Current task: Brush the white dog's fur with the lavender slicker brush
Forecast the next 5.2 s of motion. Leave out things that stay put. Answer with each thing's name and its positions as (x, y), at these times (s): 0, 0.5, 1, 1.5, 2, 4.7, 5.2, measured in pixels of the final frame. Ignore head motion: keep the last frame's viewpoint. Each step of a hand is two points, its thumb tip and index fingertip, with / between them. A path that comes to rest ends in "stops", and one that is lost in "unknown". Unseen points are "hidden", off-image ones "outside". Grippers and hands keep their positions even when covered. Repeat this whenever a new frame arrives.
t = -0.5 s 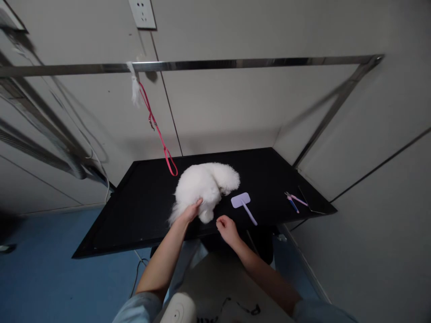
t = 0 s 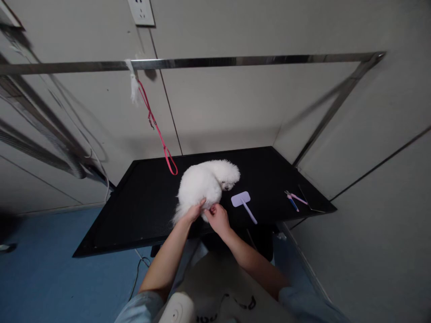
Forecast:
lavender slicker brush: (242, 202) (242, 202) (242, 202) (242, 202) (242, 202) (197, 202) (212, 216)
fluffy white dog: (203, 186) (203, 187) (201, 188) (202, 189) (202, 187) hidden (188, 178)
right hand: (207, 211)/(209, 211) (218, 213)/(217, 214) (223, 220)/(223, 225) (215, 214)/(214, 218) (215, 212)/(212, 216) (203, 217)/(202, 222) (212, 223)/(215, 222)

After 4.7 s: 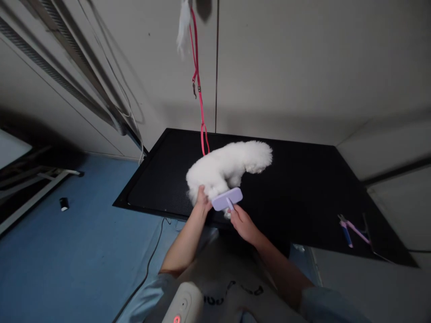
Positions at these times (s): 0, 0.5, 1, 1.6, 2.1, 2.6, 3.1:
lavender slicker brush: (228, 201) (241, 223) (232, 231) (234, 232) (284, 223) (250, 228) (279, 216)
fluffy white dog: hidden (222, 168) (223, 176) stops
right hand: (230, 219)/(227, 223) (240, 229)/(242, 227) (236, 242)/(236, 230) (246, 216)/(247, 214) (266, 225)/(268, 224) (257, 224)/(257, 222) (270, 213)/(270, 210)

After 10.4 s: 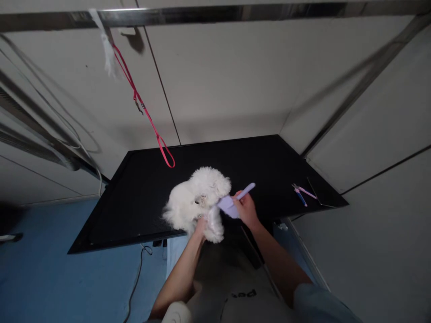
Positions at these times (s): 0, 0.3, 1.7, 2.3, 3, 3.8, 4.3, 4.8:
lavender slicker brush: (232, 203) (241, 205) (237, 210) (243, 216) (238, 212) (253, 220) (224, 214) (222, 224)
fluffy white dog: hidden (201, 200) (207, 196) (208, 194) hidden hidden hidden (201, 178)
right hand: (229, 204)/(233, 202) (237, 206)/(240, 204) (235, 212)/(235, 206) (241, 215)/(244, 211) (238, 207)/(241, 202) (252, 214)/(254, 211) (233, 200)/(235, 197) (233, 204)/(235, 200)

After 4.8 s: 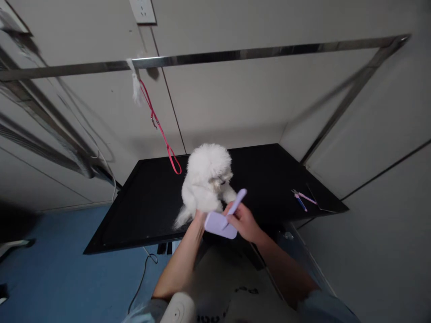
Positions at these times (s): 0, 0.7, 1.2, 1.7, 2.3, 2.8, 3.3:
lavender slicker brush: (224, 222) (247, 192) (243, 224) (220, 244) (220, 242) (216, 238) (217, 253)
fluffy white dog: (205, 182) (207, 176) (204, 165) (211, 176) (214, 188) stops
left hand: (200, 188)/(211, 191) (216, 186)/(215, 184) (213, 180)/(211, 180) (218, 189)/(220, 191) (219, 201)/(220, 201) stops
right hand: (233, 204)/(235, 200) (245, 192)/(248, 188) (253, 230)/(249, 221) (221, 245)/(218, 242) (219, 251)/(216, 244) (215, 249)/(210, 246) (215, 248)/(212, 245)

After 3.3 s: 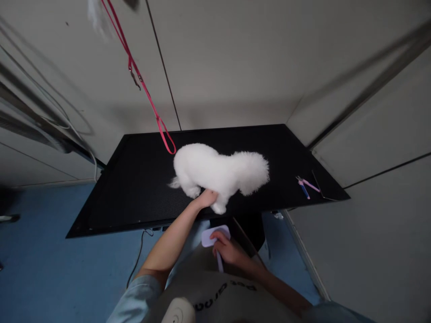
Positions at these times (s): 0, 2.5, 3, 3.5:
lavender slicker brush: (216, 240) (225, 208) (221, 224) (223, 209)
fluffy white dog: (214, 172) (207, 168) (208, 173) (205, 173)
right hand: (214, 234)/(211, 231) (220, 226)/(217, 222) stops

